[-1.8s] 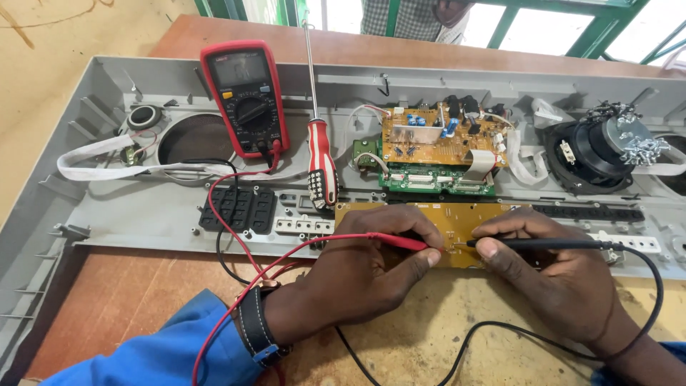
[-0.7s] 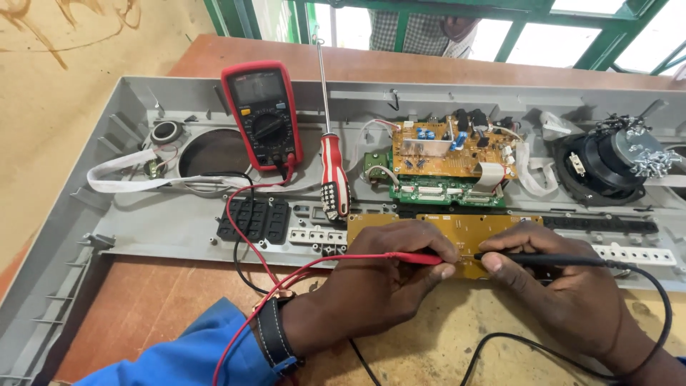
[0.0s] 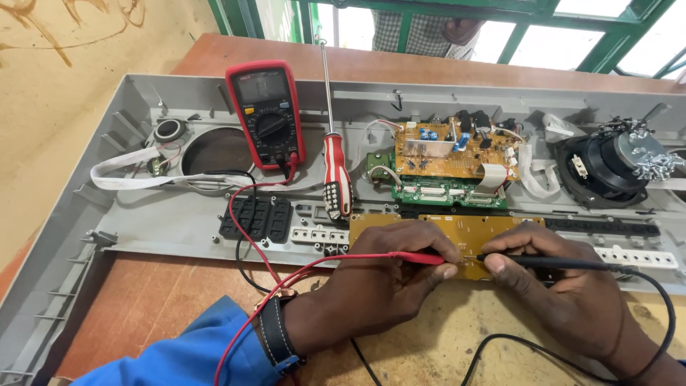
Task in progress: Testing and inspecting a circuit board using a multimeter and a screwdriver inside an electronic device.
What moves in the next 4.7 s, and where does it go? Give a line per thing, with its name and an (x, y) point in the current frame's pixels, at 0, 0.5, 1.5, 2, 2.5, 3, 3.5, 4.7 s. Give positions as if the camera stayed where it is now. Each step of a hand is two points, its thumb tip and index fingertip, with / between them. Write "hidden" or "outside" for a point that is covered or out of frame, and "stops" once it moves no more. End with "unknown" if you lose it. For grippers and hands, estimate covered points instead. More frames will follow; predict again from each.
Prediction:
red multimeter probe: (420, 257) (421, 259) (427, 272) (425, 285) (422, 284) (420, 282) (415, 271) (421, 269)
black multimeter probe: (542, 262) (543, 264) (543, 255) (543, 241) (537, 242) (538, 270) (549, 282) (547, 284)
left hand: (458, 270)/(453, 265) (457, 269)/(455, 264) (459, 274)/(462, 270) (446, 285)/(454, 276) (448, 280)/(448, 278) (451, 279)/(448, 279) (461, 270)/(454, 267) (458, 269)/(451, 264)

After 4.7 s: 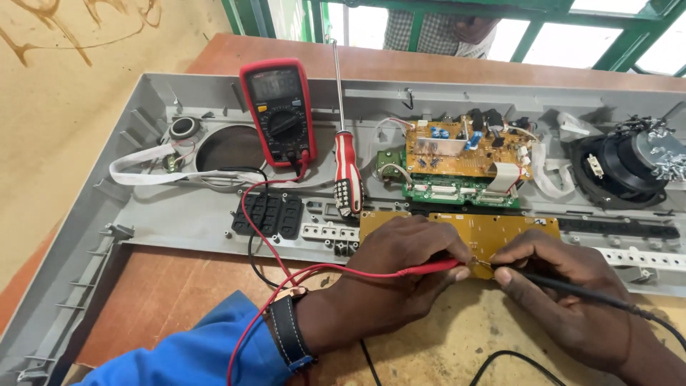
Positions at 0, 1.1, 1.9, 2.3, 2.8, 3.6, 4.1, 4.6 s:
red multimeter probe: (431, 268) (430, 263) (428, 263) (429, 262) (429, 263) (428, 254) (426, 255) (406, 227)
black multimeter probe: (560, 286) (562, 291) (561, 289) (561, 289) (569, 282) (550, 220) (531, 233) (610, 211)
left hand: (469, 269)/(461, 264) (469, 266)/(459, 260) (468, 266)/(458, 263) (468, 267)/(460, 262) (467, 266)/(458, 261) (461, 263)/(456, 259) (462, 262)/(455, 258) (449, 236)/(445, 235)
right hand: (503, 274)/(497, 269) (503, 275)/(499, 267) (500, 274)/(496, 268) (499, 273)/(496, 268) (512, 260)/(507, 249) (512, 192)/(488, 166) (492, 213)/(481, 179) (569, 164)/(576, 153)

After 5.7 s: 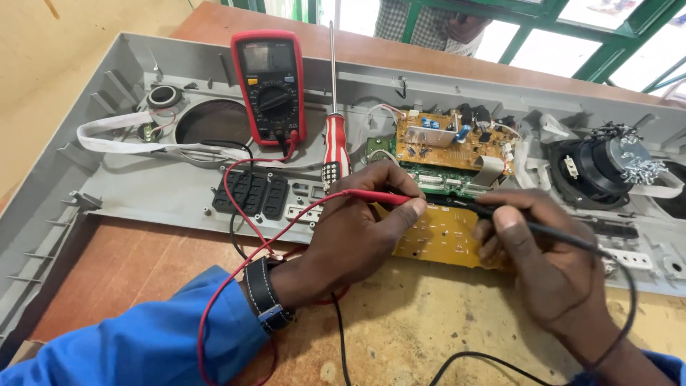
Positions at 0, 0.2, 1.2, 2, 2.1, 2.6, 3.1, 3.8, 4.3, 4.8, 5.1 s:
black multimeter probe: (525, 224) (516, 231) (534, 224) (500, 234) (499, 234) (500, 238) (501, 242) (526, 198) (503, 203) stops
right hand: (502, 215)/(480, 203) (491, 218)/(468, 202) (482, 219)/(471, 218) (458, 237)/(448, 224) (459, 237)/(448, 224) (461, 238)/(446, 227) (459, 242)/(446, 229) (501, 191)/(485, 175) (482, 197)/(463, 197) (486, 195)/(475, 165) (484, 197)/(471, 165)

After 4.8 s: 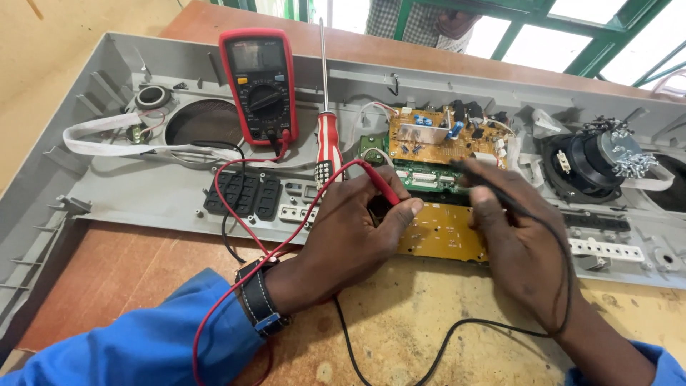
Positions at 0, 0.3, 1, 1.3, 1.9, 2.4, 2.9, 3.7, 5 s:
black multimeter probe: (496, 193) (493, 195) (495, 235) (494, 235) (492, 238) (490, 240) (489, 244) (490, 254) (485, 252)
left hand: (418, 200)/(398, 209) (414, 202)/(401, 209) (412, 198)/(402, 203) (414, 198)/(402, 204) (418, 200)/(409, 199) (416, 203)/(408, 204) (418, 204)/(405, 207) (415, 201)/(406, 202) (414, 203)/(402, 210)
right hand: (477, 191)/(465, 160) (474, 192)/(462, 160) (462, 224)/(448, 221) (460, 224)/(446, 220) (461, 227)/(450, 225) (457, 231)/(447, 225) (455, 232)/(446, 226) (452, 240)/(449, 231) (451, 240)/(449, 228)

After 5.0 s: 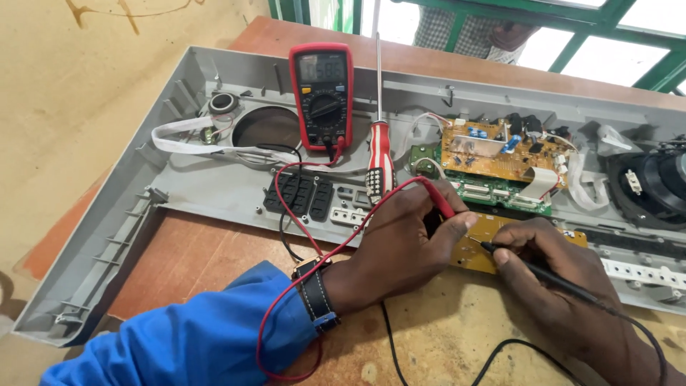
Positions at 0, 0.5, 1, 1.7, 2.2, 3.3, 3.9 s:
red multimeter probe: (441, 202) (437, 198) (421, 176) (418, 190) (418, 194) (422, 196) (428, 195)
black multimeter probe: (541, 272) (541, 274) (549, 276) (540, 259) (535, 264) (530, 265) (512, 222)
left hand: (472, 216)/(459, 222) (470, 214)/(456, 220) (462, 188)/(452, 204) (457, 201)/(446, 212) (454, 208)/(444, 216) (455, 212)/(445, 221) (452, 215)/(445, 216)
right hand: (504, 257)/(501, 244) (505, 257)/(501, 245) (508, 257)/(506, 247) (500, 258)/(492, 239) (495, 263)/(486, 240) (490, 261)/(482, 240) (477, 230)/(470, 235)

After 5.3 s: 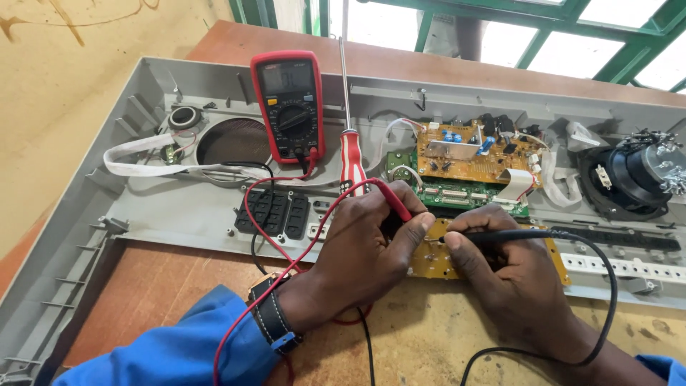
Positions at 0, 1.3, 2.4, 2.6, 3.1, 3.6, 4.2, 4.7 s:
black multimeter probe: (498, 236) (492, 243) stops
left hand: (427, 218)/(417, 223) (420, 212)/(408, 216) (420, 209)/(406, 221) (421, 210)/(406, 224) (420, 212)/(407, 228) (417, 222)/(402, 229) (420, 226)/(399, 235) (422, 226)/(399, 236)

